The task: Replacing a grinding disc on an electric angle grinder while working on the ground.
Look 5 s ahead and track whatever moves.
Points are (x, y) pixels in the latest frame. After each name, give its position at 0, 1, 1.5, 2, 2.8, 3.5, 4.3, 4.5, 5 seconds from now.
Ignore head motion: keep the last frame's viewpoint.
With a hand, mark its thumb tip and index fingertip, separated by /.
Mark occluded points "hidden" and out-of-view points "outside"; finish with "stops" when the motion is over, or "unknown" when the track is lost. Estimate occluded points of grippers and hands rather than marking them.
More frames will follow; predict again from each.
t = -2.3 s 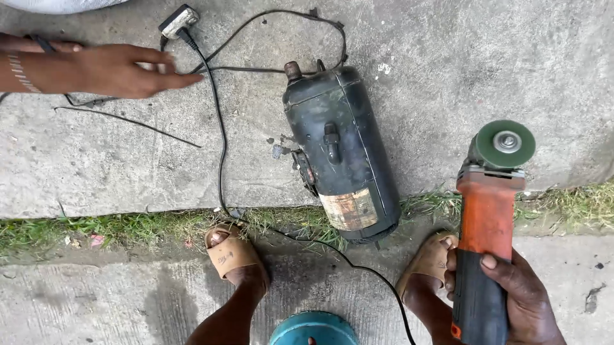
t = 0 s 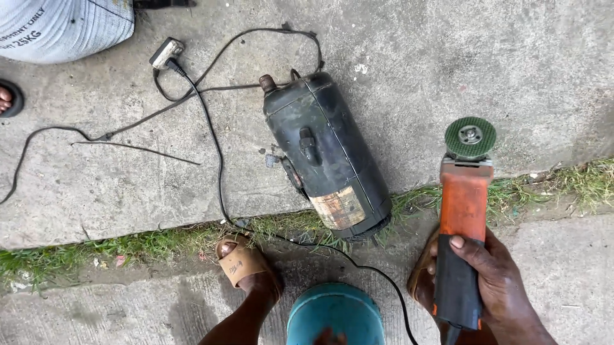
orange and black angle grinder: (463, 220) (510, 214) (512, 218) (513, 231) (499, 213) (490, 209) (454, 179) (444, 146) (438, 142)
right hand: (454, 240)/(448, 232) (502, 232)/(480, 227) (502, 237)/(478, 230) (496, 249)/(490, 228) (485, 231)/(481, 217) (470, 225)/(472, 213) (436, 191)/(452, 178) (429, 166)/(454, 139) (424, 161)/(449, 131)

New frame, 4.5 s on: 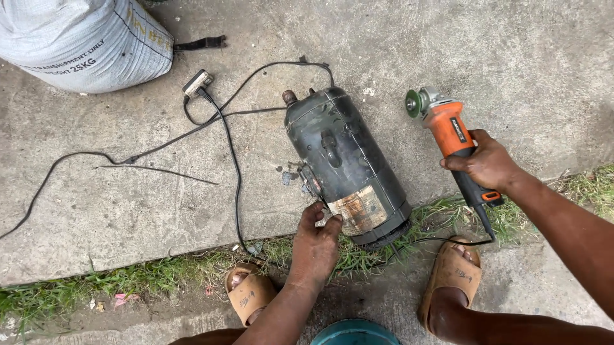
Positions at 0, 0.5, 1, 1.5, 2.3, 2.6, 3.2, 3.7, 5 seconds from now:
dark cylindrical compressor motor: (346, 167) (346, 167) (346, 167) (346, 167) (348, 167) (348, 165) (365, 168) (353, 167) (352, 166)
left hand: (337, 220)/(324, 205) (337, 209)/(320, 199) (342, 198)/(309, 199) (333, 181)/(300, 188) (323, 162)/(300, 172) (329, 155)/(301, 166) (371, 179)/(338, 161) (267, 231)/(264, 238) (303, 205)/(307, 188)
right hand: (443, 165)/(462, 141) (436, 167)/(456, 140) (438, 169)/(456, 151) (442, 149)/(462, 126) (394, 136)/(384, 142) (376, 138)/(366, 147) (395, 155)/(408, 147) (374, 149)/(405, 124) (369, 173)/(369, 121)

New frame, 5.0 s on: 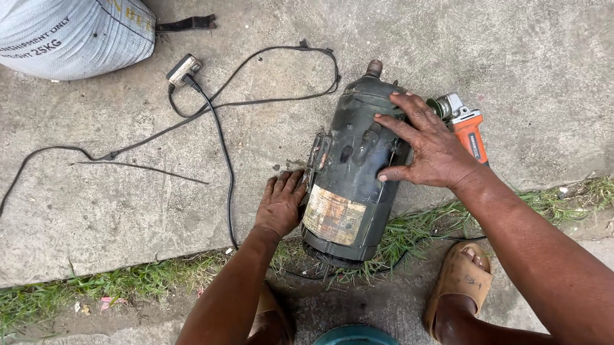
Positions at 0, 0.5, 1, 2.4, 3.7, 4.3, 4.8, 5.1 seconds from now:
dark cylindrical compressor motor: (357, 171) (357, 170) (359, 169) (370, 178) (358, 166) (338, 159) (348, 164) (344, 161)
flat gray stone shard: hidden hidden hidden (361, 162) (398, 195) stops
left hand: (301, 207)/(305, 189) (304, 196)/(300, 175) (306, 199)/(310, 174) (382, 172)/(348, 141) (320, 266)/(316, 266) (280, 246)/(284, 248) (255, 240)/(250, 234) (211, 203)/(220, 202)
right hand: (376, 177)/(377, 119) (380, 181)/(380, 117) (380, 176)/(379, 115) (390, 158)/(386, 133) (404, 145)/(431, 124) (369, 49)/(368, 49) (376, 53)/(378, 67) (421, 84)/(409, 84)

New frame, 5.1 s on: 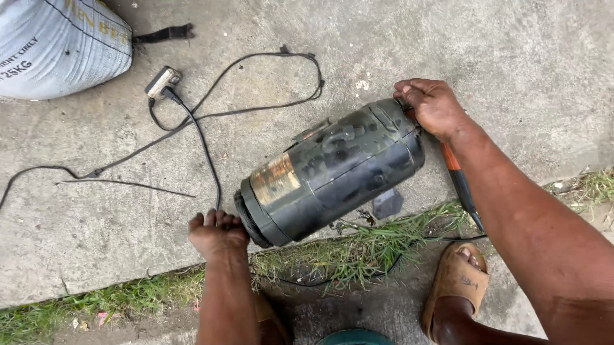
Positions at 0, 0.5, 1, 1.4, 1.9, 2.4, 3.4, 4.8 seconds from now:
flat gray stone shard: (387, 203) (387, 203) (385, 202) (373, 195) (368, 199) (368, 216) hidden hidden
left hand: (200, 220)/(209, 217) (311, 213)/(302, 201) (325, 271)/(308, 224) (329, 262)/(309, 218) (331, 258)/(310, 221) (348, 287)/(337, 241) outside/(371, 316) outside/(369, 320)
right hand: (407, 90)/(395, 91) (441, 191)/(435, 191) (395, 211)/(400, 210) (368, 202)/(376, 199) (370, 206)/(374, 200) (463, 176)/(459, 167) (527, 171)/(532, 142) (454, 166)/(473, 143)

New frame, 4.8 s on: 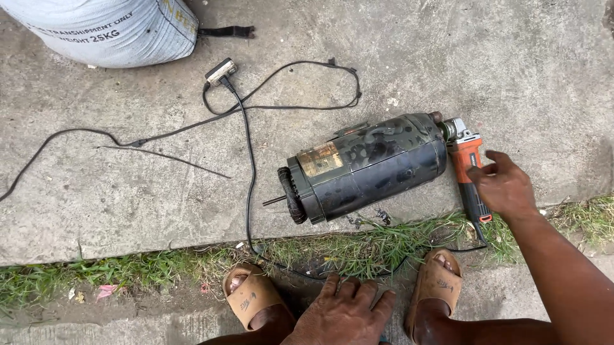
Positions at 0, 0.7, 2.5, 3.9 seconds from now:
orange and black angle grinder: (468, 169) (461, 170) (256, 251) hidden
flat black grinder wrench: (226, 32) (226, 32) hidden (206, 16)
left hand: (392, 338)/(391, 292) (382, 331)/(383, 274) (240, 215)/(226, 210) unknown
right hand: (467, 172)/(482, 157) (440, 194)/(456, 187) (361, 333)/(347, 317) (240, 37)/(233, 14)

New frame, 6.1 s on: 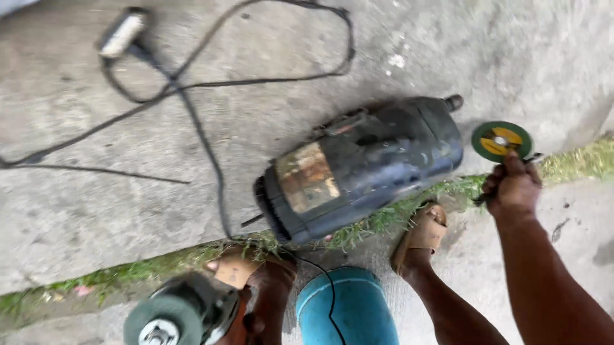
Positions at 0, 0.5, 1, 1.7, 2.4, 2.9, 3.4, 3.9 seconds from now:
green and yellow grinding disc: (501, 142) (473, 144) (471, 170) stops
flat black grinder wrench: (507, 180) (466, 178) (459, 215) (497, 240) (454, 227) (422, 217) (455, 208) (454, 200)
right hand: (510, 152)/(513, 166) (475, 157)/(469, 164) (463, 201)/(460, 202) (494, 236)/(479, 193) (451, 219)/(446, 189) (424, 202)/(423, 201) (452, 209)/(458, 196) (459, 197)/(474, 176)

